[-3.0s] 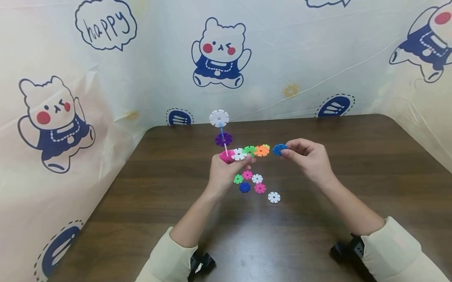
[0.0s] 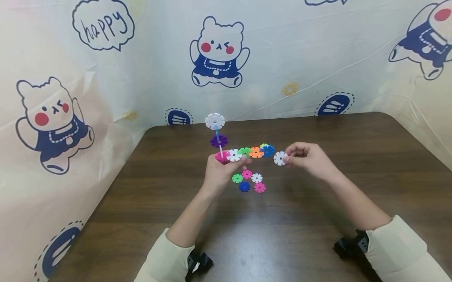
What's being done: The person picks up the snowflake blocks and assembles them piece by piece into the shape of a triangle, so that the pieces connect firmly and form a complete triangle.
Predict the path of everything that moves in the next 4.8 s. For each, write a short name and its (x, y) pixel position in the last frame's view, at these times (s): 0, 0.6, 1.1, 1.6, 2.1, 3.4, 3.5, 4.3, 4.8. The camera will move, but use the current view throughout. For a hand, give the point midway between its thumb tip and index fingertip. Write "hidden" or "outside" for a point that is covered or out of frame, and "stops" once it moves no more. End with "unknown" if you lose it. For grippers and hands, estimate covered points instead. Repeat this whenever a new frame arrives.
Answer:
multicolored snowflake block assembly: (234, 155) (234, 157) (235, 160) (233, 159) (230, 156) (219, 158) (217, 157) (214, 157) (211, 156)
light blue snowflake block: (268, 151) (268, 153) (269, 157) (266, 158) (263, 154) (252, 154) (249, 153) (247, 152) (243, 150)
white snowflake block: (280, 158) (280, 153) (279, 158) (275, 160) (274, 156) (263, 156) (260, 156) (259, 155) (255, 152)
right hand: (277, 159) (279, 153) (277, 158) (273, 161) (273, 155) (259, 151) (259, 147) stops

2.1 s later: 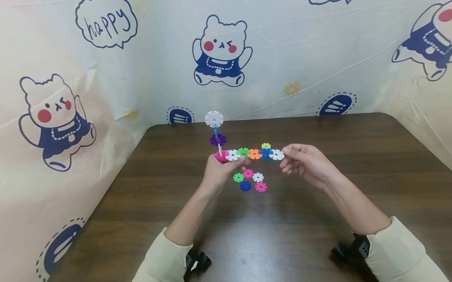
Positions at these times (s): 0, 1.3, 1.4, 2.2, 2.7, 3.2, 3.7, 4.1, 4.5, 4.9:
multicolored snowflake block assembly: (232, 155) (221, 156) (219, 156) (217, 156) (213, 154) (214, 155) (213, 156) (215, 157) (215, 159) (219, 155)
light blue snowflake block: (266, 154) (254, 153) (252, 152) (250, 151) (246, 149) (247, 149) (247, 151) (249, 153) (248, 155) (254, 152)
white snowflake block: (278, 155) (266, 155) (263, 155) (262, 153) (258, 151) (258, 152) (258, 153) (261, 155) (260, 157) (265, 153)
yellow-green snowflake block: (266, 146) (266, 146) (266, 146) (266, 146) (265, 141) (273, 153) (272, 155) (272, 155) (271, 157) (276, 152)
left hand: (238, 158) (251, 156) (249, 156) (247, 155) (244, 153) (244, 154) (243, 155) (247, 157) (247, 158) (248, 163)
right hand: (276, 154) (261, 150) (261, 146) (262, 144) (263, 144) (271, 157) (269, 158) (270, 156) (267, 157) (274, 153)

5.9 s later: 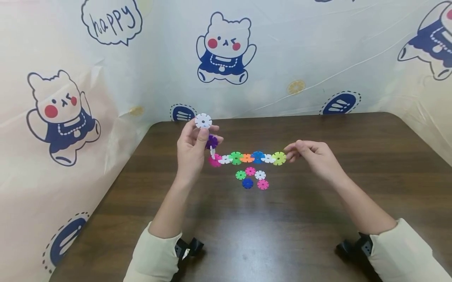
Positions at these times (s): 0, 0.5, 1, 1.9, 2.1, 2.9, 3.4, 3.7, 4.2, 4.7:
multicolored snowflake block assembly: (225, 159) (219, 155) (222, 157) (226, 159) (227, 159) (228, 162) (242, 166) (248, 168) (250, 169) (252, 169)
light blue snowflake block: (258, 157) (250, 147) (252, 150) (255, 153) (256, 154) (257, 158) (270, 169) (276, 169) stops
white snowflake block: (268, 158) (259, 147) (262, 150) (264, 153) (266, 153) (267, 160) (278, 170) (284, 171) stops
yellow-green snowflake block: (279, 158) (269, 145) (271, 149) (274, 151) (275, 152) (275, 159) (286, 170) (292, 173) (292, 175) (294, 176)
pink snowflake block: (263, 185) (263, 185) (262, 185) (264, 185) (265, 185) (278, 144) (268, 137) (258, 140) (256, 143) (257, 146)
left hand: (201, 123) (192, 124) (197, 127) (202, 128) (203, 129) (207, 132) (231, 142) (238, 144) (242, 149) (244, 152)
right hand: (283, 149) (261, 180) (256, 186) (259, 186) (260, 186) (275, 146) (263, 136) (255, 140) (252, 143) (253, 146)

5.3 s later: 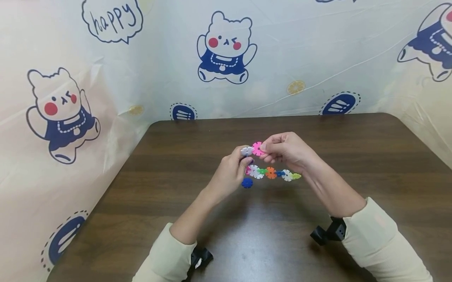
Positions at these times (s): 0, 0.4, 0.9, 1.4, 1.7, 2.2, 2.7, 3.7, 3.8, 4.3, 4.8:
multicolored snowflake block assembly: (254, 171) (257, 168) (239, 154) (232, 150) (235, 151) (235, 153) (242, 163) (252, 171) (252, 172) (255, 172) (255, 174)
light blue snowflake block: (280, 174) (284, 169) (271, 156) (257, 142) (259, 144) (259, 147) (268, 163) (279, 172) (279, 174) (284, 172) (284, 175)
white snowflake block: (287, 175) (293, 173) (278, 157) (264, 141) (266, 144) (265, 146) (276, 163) (287, 174) (287, 176) (293, 173) (293, 176)
yellow-green snowflake block: (296, 176) (289, 165) (281, 152) (272, 138) (275, 140) (273, 144) (284, 163) (296, 175) (297, 176) (302, 176) (303, 178)
pink snowflake block: (258, 149) (260, 146) (236, 130) (227, 127) (231, 129) (231, 130) (242, 138) (250, 146) stops
white snowflake block: (259, 175) (259, 175) (259, 175) (257, 174) (258, 174) (258, 176) (263, 143) (261, 144) stops
left hand: (246, 156) (249, 153) (226, 137) (218, 134) (221, 135) (221, 137) (231, 143) (240, 151) stops
right hand: (255, 148) (255, 147) (248, 155) (250, 173) (252, 174) (252, 174) (259, 144) stops

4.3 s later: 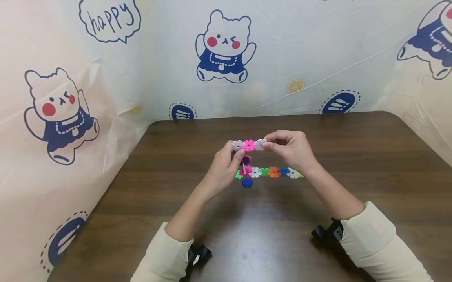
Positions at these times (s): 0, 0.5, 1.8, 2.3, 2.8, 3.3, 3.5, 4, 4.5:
multicolored snowflake block assembly: (255, 172) (254, 174) (256, 177) (252, 179) (235, 154) (222, 145) (223, 145) (227, 148) (229, 151)
light blue snowflake block: (284, 172) (284, 174) (284, 178) (279, 180) (261, 155) (243, 131) (244, 131) (249, 135) (251, 139)
white snowflake block: (293, 173) (293, 176) (294, 179) (289, 182) (269, 154) (249, 128) (250, 128) (256, 132) (258, 136)
yellow-green snowflake block: (302, 175) (303, 177) (304, 179) (298, 182) (277, 152) (256, 123) (257, 123) (263, 128) (264, 133)
pink snowflake block: (249, 145) (249, 147) (251, 149) (250, 151) (226, 130) (206, 124) (208, 126) (214, 127) (216, 130)
white snowflake block: (260, 144) (260, 146) (262, 147) (260, 149) (236, 126) (214, 118) (216, 119) (223, 121) (225, 123)
left hand: (239, 151) (239, 153) (239, 156) (238, 157) (217, 137) (198, 130) (199, 131) (206, 133) (207, 135)
right hand: (257, 143) (256, 145) (257, 146) (254, 148) (247, 151) (241, 167) (241, 168) (243, 170) (245, 166)

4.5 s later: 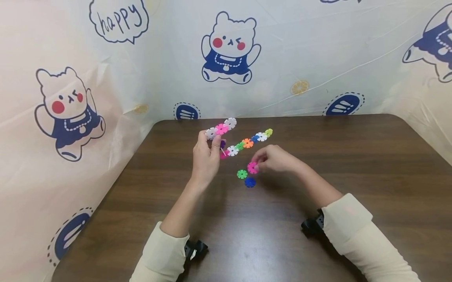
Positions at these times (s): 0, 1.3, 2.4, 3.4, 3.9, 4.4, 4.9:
multicolored snowflake block assembly: (233, 150) (244, 163) (247, 167) (228, 153) (226, 152) (227, 154) (230, 156)
light blue snowflake block: (255, 139) (270, 161) (273, 168) (252, 147) (250, 145) (251, 147) (257, 156)
white snowflake block: (262, 136) (278, 161) (281, 168) (259, 145) (257, 143) (258, 145) (264, 156)
yellow-green snowflake block: (268, 133) (286, 159) (289, 168) (268, 143) (265, 141) (266, 143) (273, 154)
pink snowflake block: (221, 129) (241, 141) (242, 147) (220, 133) (218, 132) (220, 133) (223, 135)
white snowflake block: (230, 123) (253, 139) (252, 144) (230, 128) (227, 126) (229, 128) (233, 130)
pink snowflake block: (253, 168) (265, 141) (263, 143) (238, 125) (236, 122) (237, 124) (242, 127)
dark blue snowflake block: (250, 183) (250, 183) (250, 183) (250, 183) (250, 182) (251, 181) (257, 151)
left hand: (212, 134) (231, 143) (236, 149) (215, 134) (213, 133) (213, 134) (218, 136)
right hand: (248, 166) (261, 140) (259, 144) (246, 168) (244, 181) (245, 181) (254, 151)

